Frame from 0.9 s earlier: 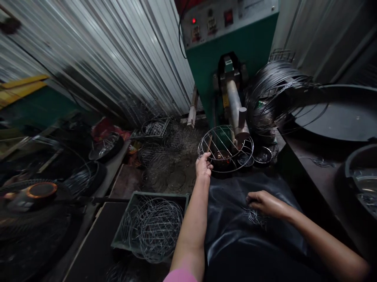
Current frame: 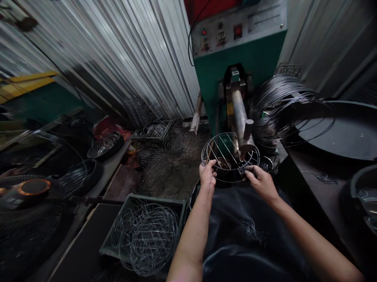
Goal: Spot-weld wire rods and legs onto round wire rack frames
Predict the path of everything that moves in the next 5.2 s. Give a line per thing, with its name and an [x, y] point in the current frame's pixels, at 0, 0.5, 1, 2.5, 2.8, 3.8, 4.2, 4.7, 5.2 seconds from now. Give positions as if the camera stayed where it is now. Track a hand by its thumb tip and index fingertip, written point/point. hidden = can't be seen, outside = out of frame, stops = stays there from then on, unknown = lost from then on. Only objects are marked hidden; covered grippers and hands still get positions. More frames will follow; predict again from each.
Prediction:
left hand: [215, 159]/[207, 162] [215, 156]/[208, 161] [208, 151]/[206, 158] [216, 158]/[205, 159] [216, 157]/[205, 158] [217, 154]/[209, 159] [216, 155]/[209, 160] [216, 158]/[208, 164] [218, 159]/[209, 164]
right hand: [245, 171]/[243, 171] [244, 167]/[243, 167] [250, 198]/[249, 197] [244, 169]/[242, 172] [244, 168]/[243, 169] [253, 227]/[249, 224] [254, 235]/[250, 239] [259, 237]/[256, 241] [256, 210]/[252, 210]

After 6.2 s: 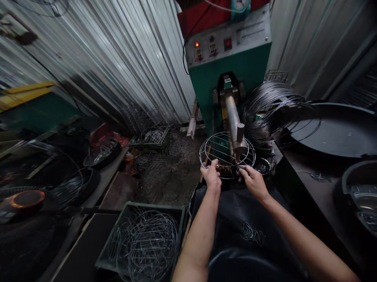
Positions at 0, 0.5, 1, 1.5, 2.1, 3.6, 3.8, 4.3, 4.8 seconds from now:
round wire rack frame: [227, 154] [228, 157] [223, 160] [224, 161] [228, 158] [228, 157] [224, 161] stops
left hand: [216, 159]/[207, 162] [208, 154]/[206, 161] [208, 159]/[203, 164] [206, 159]/[201, 166] [212, 160]/[206, 166] [210, 154]/[205, 157] [208, 160]/[204, 165] [208, 163]/[202, 169] [207, 163]/[201, 168]
right hand: [240, 167]/[237, 169] [250, 184]/[247, 180] [248, 228]/[245, 235] unknown

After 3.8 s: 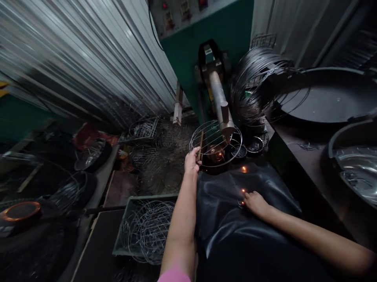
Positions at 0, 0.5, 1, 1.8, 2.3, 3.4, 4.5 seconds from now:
right hand: [246, 200]/[246, 204] [261, 205]/[253, 205] [230, 152]/[229, 154] [230, 149]/[230, 151] [232, 145]/[231, 148] [244, 205]/[243, 208] [255, 210]/[253, 215]

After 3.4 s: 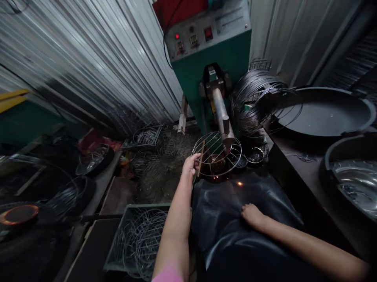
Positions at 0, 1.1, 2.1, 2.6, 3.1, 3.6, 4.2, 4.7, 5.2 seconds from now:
right hand: [245, 217]/[244, 221] [256, 223]/[254, 228] [231, 162]/[232, 163] [231, 157]/[232, 159] [240, 175]/[238, 173] [249, 215]/[247, 220] [243, 196]/[242, 198] [236, 163]/[233, 162] [232, 161]/[231, 161]

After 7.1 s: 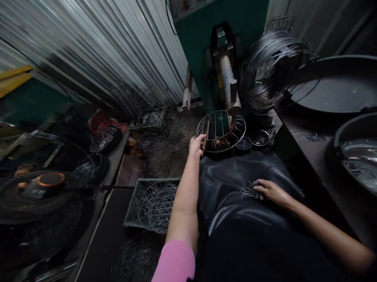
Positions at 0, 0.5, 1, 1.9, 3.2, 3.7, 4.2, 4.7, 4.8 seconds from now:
round wire rack frame: [220, 131] [221, 131] [221, 131] [221, 126] stops
right hand: [253, 189]/[253, 191] [258, 190]/[256, 189] [269, 179]/[267, 179] [235, 136]/[238, 135] [235, 135]/[235, 136] [236, 133]/[236, 135] [235, 132]/[236, 133] [239, 133]/[237, 132] [235, 134]/[234, 135]

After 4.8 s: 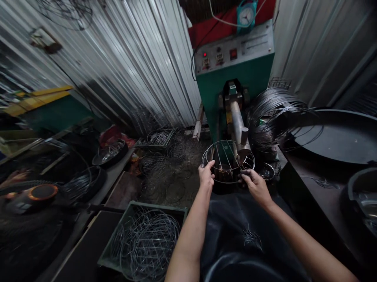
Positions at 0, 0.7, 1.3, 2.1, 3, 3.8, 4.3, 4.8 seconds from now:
left hand: [215, 159]/[209, 163] [218, 159]/[211, 162] [218, 157]/[211, 161] [218, 158]/[213, 162] [218, 163]/[215, 171] stops
right hand: [242, 173]/[240, 173] [244, 173]/[242, 174] [244, 172]/[243, 172] [267, 201]/[264, 196] [273, 203]/[272, 201] [242, 176]/[239, 175] [241, 176]/[239, 174] [242, 172]/[239, 172]

